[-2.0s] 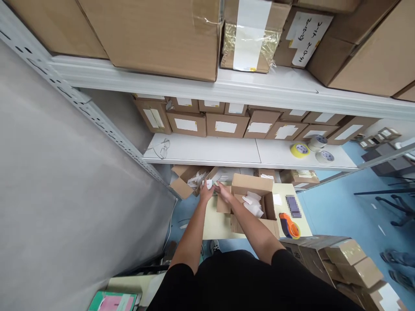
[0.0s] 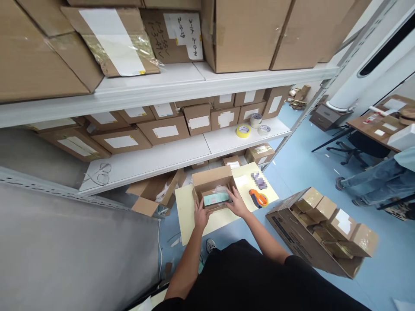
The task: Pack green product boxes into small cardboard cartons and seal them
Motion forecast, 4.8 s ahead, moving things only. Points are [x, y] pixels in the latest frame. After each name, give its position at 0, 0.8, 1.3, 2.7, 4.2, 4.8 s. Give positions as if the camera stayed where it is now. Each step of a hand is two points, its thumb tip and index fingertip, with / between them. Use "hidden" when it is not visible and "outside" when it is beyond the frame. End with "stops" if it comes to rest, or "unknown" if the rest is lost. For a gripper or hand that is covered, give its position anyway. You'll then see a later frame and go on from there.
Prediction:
small cardboard carton: [215, 191] [230, 261] outside outside outside [263, 238]
green product box: [216, 199] [228, 255] outside outside outside [249, 238]
white padding piece: hidden hidden hidden outside outside [257, 221]
left hand: [212, 212]/[212, 212] [239, 290]/[239, 286] outside outside outside [260, 269]/[260, 266]
right hand: [226, 204]/[226, 190] [249, 237]/[240, 230] outside outside outside [269, 228]/[259, 218]

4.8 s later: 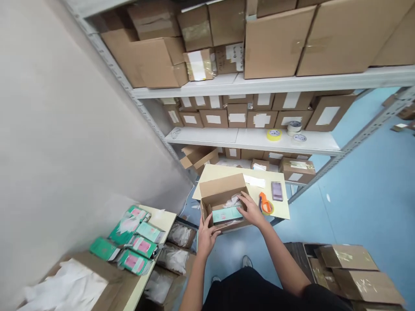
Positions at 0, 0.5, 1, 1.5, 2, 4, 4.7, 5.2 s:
small cardboard carton: [225, 204] [232, 189] [226, 183] stops
green product box: [227, 214] [229, 195] [221, 182] [221, 183] [225, 185] hidden hidden hidden
orange and blue tape dispenser: [265, 204] [265, 204] [265, 204] [265, 204] [265, 204] [262, 201] [264, 201] [237, 180]
white padding piece: [235, 200] [238, 186] [229, 177] [229, 177] [232, 178] hidden hidden hidden
left hand: [217, 230]/[219, 230] [220, 206]/[221, 206] [214, 193]/[216, 181] [207, 189]/[209, 179] [206, 190]/[211, 185] [215, 176]/[213, 175] stops
right hand: [238, 208]/[236, 196] [244, 192]/[246, 184] [229, 181]/[231, 175] [236, 190]/[241, 183] [243, 205]/[247, 194] [260, 200]/[261, 201] [258, 200]/[263, 200] [230, 178]/[232, 177]

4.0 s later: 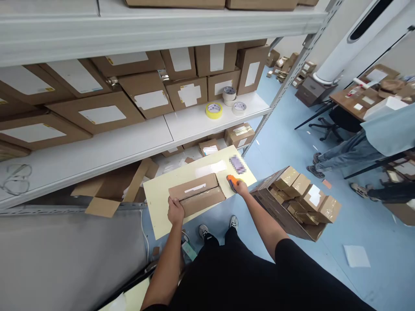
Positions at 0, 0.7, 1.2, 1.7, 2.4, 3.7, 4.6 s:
orange and blue tape dispenser: [233, 182] [235, 181] [207, 185] [201, 192] [194, 194] [198, 194] [211, 185]
left hand: [176, 199]/[171, 197] [176, 199]/[171, 198] [176, 200]/[172, 198] [173, 200]/[173, 193] [166, 209]/[172, 209] [140, 225]/[148, 222] [164, 205]/[166, 207]
right hand: [234, 186]/[235, 185] [233, 187]/[236, 183] [202, 194]/[202, 190] [190, 208]/[194, 198] [183, 214]/[184, 204] [189, 215]/[187, 200] [201, 192]/[211, 186]

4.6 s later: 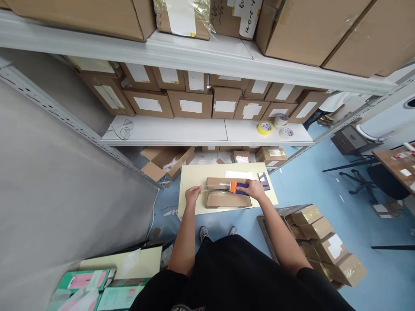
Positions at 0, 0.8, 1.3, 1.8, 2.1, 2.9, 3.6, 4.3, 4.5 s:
orange and blue tape dispenser: [239, 187] [237, 189] [237, 190] [239, 190] [239, 191] [243, 189] [271, 190] [257, 194] [255, 195]
right hand: [237, 187]/[245, 186] [235, 188]/[243, 188] [236, 189]/[243, 189] [240, 190]/[245, 191] [240, 190]/[245, 190] [245, 190]/[249, 188] [270, 190]/[274, 189] [258, 194]/[261, 194] [256, 194]/[259, 196]

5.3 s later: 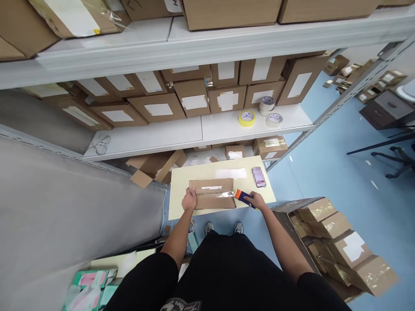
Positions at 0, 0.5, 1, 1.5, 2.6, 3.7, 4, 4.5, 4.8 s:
small cardboard carton: [212, 194] [199, 193] [180, 197] [180, 199] [220, 193] [190, 190] [191, 193] [213, 194] [215, 194]
orange and blue tape dispenser: [244, 197] [212, 195] [164, 200] [167, 202] [228, 198] [175, 193] [164, 196] [195, 193] [236, 195]
left hand: [193, 188]/[189, 189] [174, 190]/[176, 191] [159, 193]/[167, 192] [168, 190]/[175, 189] [208, 186]/[211, 186] [167, 182]/[171, 183] [171, 186]/[176, 187] [194, 188]/[196, 187] [196, 187]/[197, 186]
right hand: [245, 197]/[250, 199] [220, 195]/[226, 196] [176, 197]/[187, 193] [179, 196]/[189, 193] [230, 194]/[241, 194] [184, 188]/[195, 188] [174, 192]/[183, 189] [200, 191]/[210, 191] [239, 194]/[247, 194]

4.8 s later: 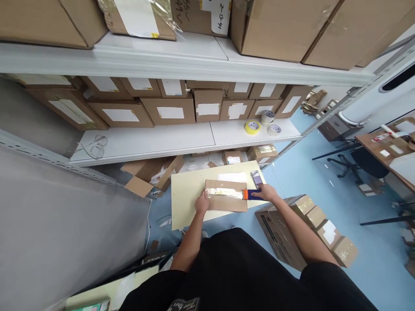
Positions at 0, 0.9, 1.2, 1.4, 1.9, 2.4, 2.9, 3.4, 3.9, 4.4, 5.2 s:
small cardboard carton: [226, 196] [200, 193] [202, 195] [203, 196] [207, 195] [207, 195] [204, 195] [205, 195] [204, 193] [201, 183] [197, 183]
orange and blue tape dispenser: [252, 194] [207, 185] [192, 187] [198, 189] [243, 187] [232, 190] [240, 195] [250, 194] stops
left hand: [207, 191]/[206, 190] [185, 184]/[187, 183] unknown
right hand: [252, 194]/[258, 193] [206, 189]/[215, 189] [188, 191]/[198, 186] [194, 193]/[203, 187] [242, 190]/[250, 188] [233, 192]/[239, 188] [243, 197]/[244, 194] [241, 193]/[241, 190] [221, 192]/[217, 190] [219, 196]/[222, 184] [237, 182]/[236, 174]

